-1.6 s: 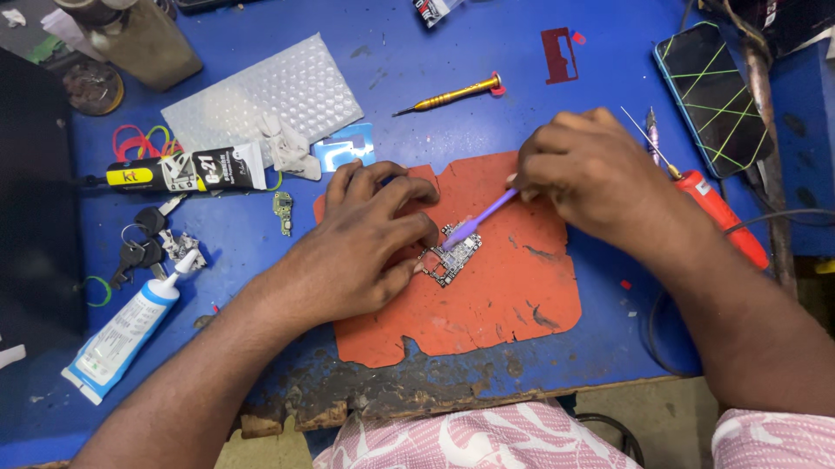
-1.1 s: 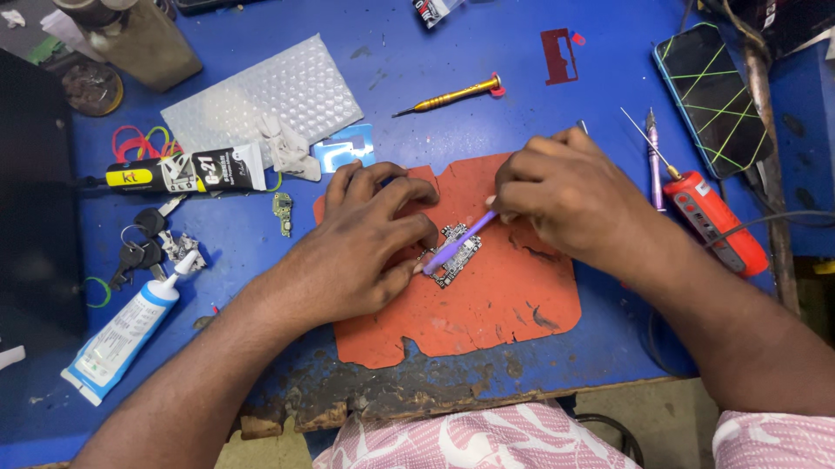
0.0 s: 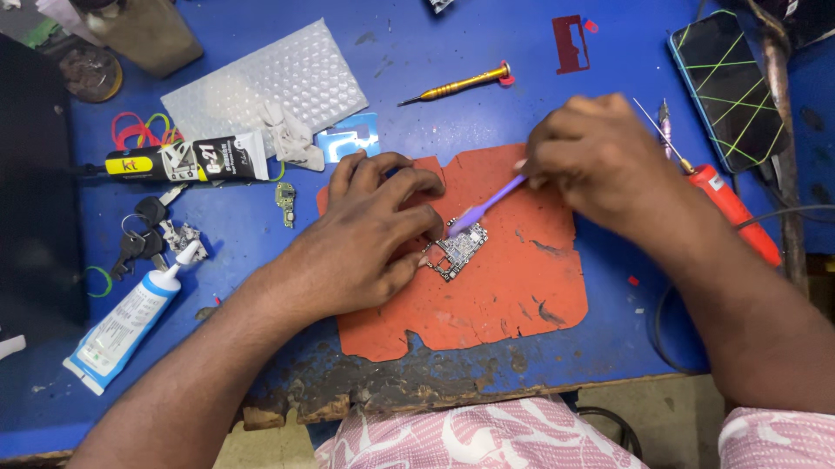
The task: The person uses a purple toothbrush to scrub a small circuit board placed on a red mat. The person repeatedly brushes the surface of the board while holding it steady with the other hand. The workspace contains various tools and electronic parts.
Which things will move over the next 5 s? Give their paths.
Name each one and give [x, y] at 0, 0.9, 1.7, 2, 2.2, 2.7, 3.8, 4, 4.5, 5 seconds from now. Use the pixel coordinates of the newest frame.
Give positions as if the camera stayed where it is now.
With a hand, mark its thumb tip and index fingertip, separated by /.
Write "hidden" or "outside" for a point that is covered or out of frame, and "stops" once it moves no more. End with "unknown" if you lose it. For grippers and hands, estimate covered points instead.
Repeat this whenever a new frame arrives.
purple toothbrush: [492, 203] [480, 225] [498, 200] [500, 204] [483, 221] [500, 203] [479, 238] [508, 207] [479, 241] [494, 225]
right hand: [537, 175]/[532, 184] [534, 194]/[526, 197] [543, 176]/[530, 186] [540, 178]/[526, 186] [535, 182]/[522, 193] [540, 183]/[530, 186] [543, 199]/[532, 207] [546, 188]/[541, 191] [534, 207]/[528, 212] [539, 193]/[534, 199]

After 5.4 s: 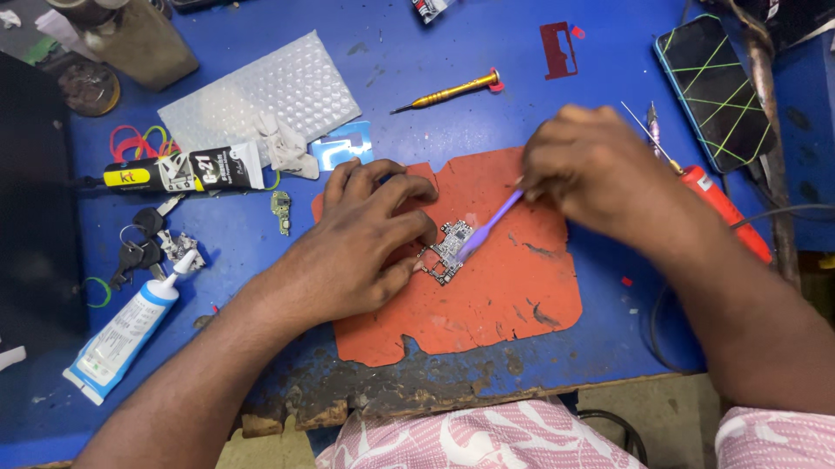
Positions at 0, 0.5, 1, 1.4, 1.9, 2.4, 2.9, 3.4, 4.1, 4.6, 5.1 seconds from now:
purple toothbrush: [497, 218] [471, 227] [490, 209] [483, 209] [471, 228] [490, 201] [472, 232] [500, 203] [488, 207] [468, 234] [495, 200]
right hand: [537, 191]/[530, 196] [527, 196]/[520, 201] [528, 185]/[525, 189] [526, 183]/[520, 190] [529, 188]/[523, 195] [531, 178]/[529, 184] [525, 198]/[519, 201] [537, 183]/[531, 187] [528, 186]/[525, 190] [523, 201]/[515, 202] [531, 179]/[529, 184]

